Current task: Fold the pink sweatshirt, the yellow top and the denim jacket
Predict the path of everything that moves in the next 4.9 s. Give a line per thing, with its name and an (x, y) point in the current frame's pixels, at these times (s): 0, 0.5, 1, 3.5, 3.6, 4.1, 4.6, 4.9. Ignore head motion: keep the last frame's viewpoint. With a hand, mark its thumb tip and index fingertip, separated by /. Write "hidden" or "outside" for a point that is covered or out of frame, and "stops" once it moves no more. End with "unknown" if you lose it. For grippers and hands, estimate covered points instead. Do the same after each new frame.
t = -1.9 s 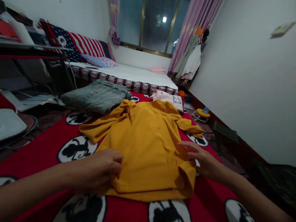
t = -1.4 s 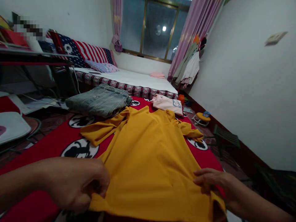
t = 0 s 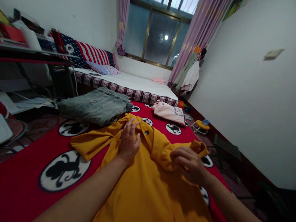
yellow long-sleeved top: (149, 173) (148, 175) (152, 166) (152, 162) (153, 163) (152, 162) (151, 171) (149, 169)
left hand: (138, 133)/(139, 122) (139, 139)/(142, 128) (141, 136)/(144, 129) (138, 132)/(140, 128) (138, 132)/(140, 128) (143, 140)/(145, 133) (153, 152)/(157, 146) (173, 204)/(177, 177)
right hand: (179, 160)/(175, 164) (158, 175)/(158, 150) (179, 121)/(179, 114) unknown

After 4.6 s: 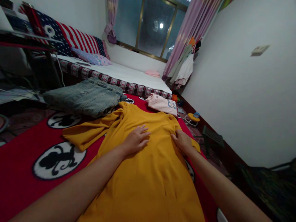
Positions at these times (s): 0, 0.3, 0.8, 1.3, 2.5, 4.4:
yellow long-sleeved top: (146, 158) (144, 156) (145, 165) (146, 164) (141, 162) (155, 154)
left hand: (148, 141)/(152, 135) (165, 182)/(169, 161) (137, 162)/(144, 154) (111, 154)/(114, 159) (80, 90)/(73, 89) (145, 137)/(146, 137)
right hand: (173, 134)/(175, 135) (180, 132)/(181, 131) (182, 169)/(176, 173) (197, 194)/(190, 198) (145, 153)/(141, 153) (161, 122)/(159, 120)

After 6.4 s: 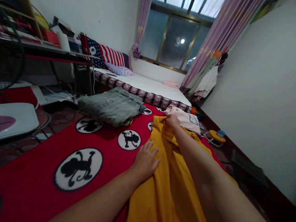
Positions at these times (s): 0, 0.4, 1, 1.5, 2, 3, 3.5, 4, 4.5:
yellow long-sleeved top: (171, 168) (169, 169) (178, 201) (183, 209) (184, 205) (176, 181) (173, 185) (173, 174) (171, 170)
left hand: (159, 160)/(158, 149) (149, 144)/(151, 139) (147, 147)/(151, 142) outside/(150, 220) outside (157, 154)/(161, 151) (153, 157)/(158, 151) (159, 164)/(160, 158) (159, 165)/(161, 157)
right hand: (165, 119)/(166, 118) (164, 122)/(162, 118) (168, 173)/(158, 169) (172, 168)/(166, 162) (173, 163)/(168, 162) (190, 139)/(191, 137) (185, 143)/(192, 135) (169, 127)/(168, 126) (168, 126)/(168, 125)

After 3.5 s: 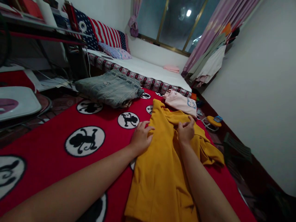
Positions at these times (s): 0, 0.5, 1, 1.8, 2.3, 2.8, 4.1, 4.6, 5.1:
yellow long-sleeved top: (167, 155) (168, 148) (167, 146) (170, 153) (173, 157) (180, 168) (170, 154) (168, 155) (171, 167)
left hand: (151, 134)/(155, 130) (156, 140)/(156, 135) (156, 140)/(158, 134) (155, 139)/(159, 132) (155, 139)/(159, 133) (150, 125)/(153, 125) (163, 147)/(163, 148) (160, 137)/(159, 131) (159, 138)/(163, 138)
right hand: (181, 123)/(188, 116) (166, 110)/(166, 109) (166, 109)/(166, 109) (197, 129)/(199, 130) unknown

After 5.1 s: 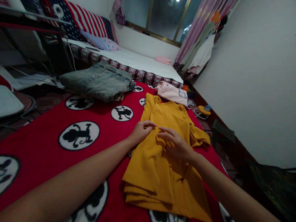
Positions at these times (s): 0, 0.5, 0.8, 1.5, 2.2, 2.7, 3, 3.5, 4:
left hand: (153, 127)/(156, 127) (152, 146)/(155, 143) (154, 152)/(156, 148) (168, 137)/(170, 130) (167, 142)/(167, 130) (165, 136)/(166, 133) (164, 136)/(168, 134) (155, 125)/(160, 122) (145, 118)/(148, 117)
right hand: (168, 143)/(158, 137) (159, 159)/(153, 154) (169, 154)/(164, 156) (167, 169)/(160, 163) (206, 136)/(205, 136) (194, 107)/(188, 97) (183, 128)/(178, 124) (191, 165)/(188, 158) (191, 185)/(185, 180)

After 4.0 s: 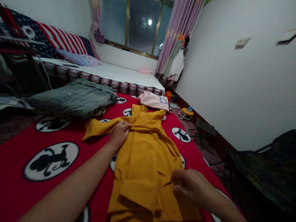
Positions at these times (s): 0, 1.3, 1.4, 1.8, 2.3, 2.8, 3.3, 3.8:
left hand: (129, 128)/(132, 127) (133, 126)/(131, 125) (133, 126)/(131, 124) (129, 124)/(130, 124) (129, 125)/(123, 126) (120, 137)/(115, 137) (117, 121)/(117, 121) (141, 129)/(145, 127)
right hand: (178, 186)/(172, 182) (128, 140)/(134, 135) (130, 140)/(134, 135) (136, 137)/(133, 137) (124, 153)/(127, 147) (120, 171)/(117, 172) (126, 145)/(124, 139) (147, 128)/(145, 127)

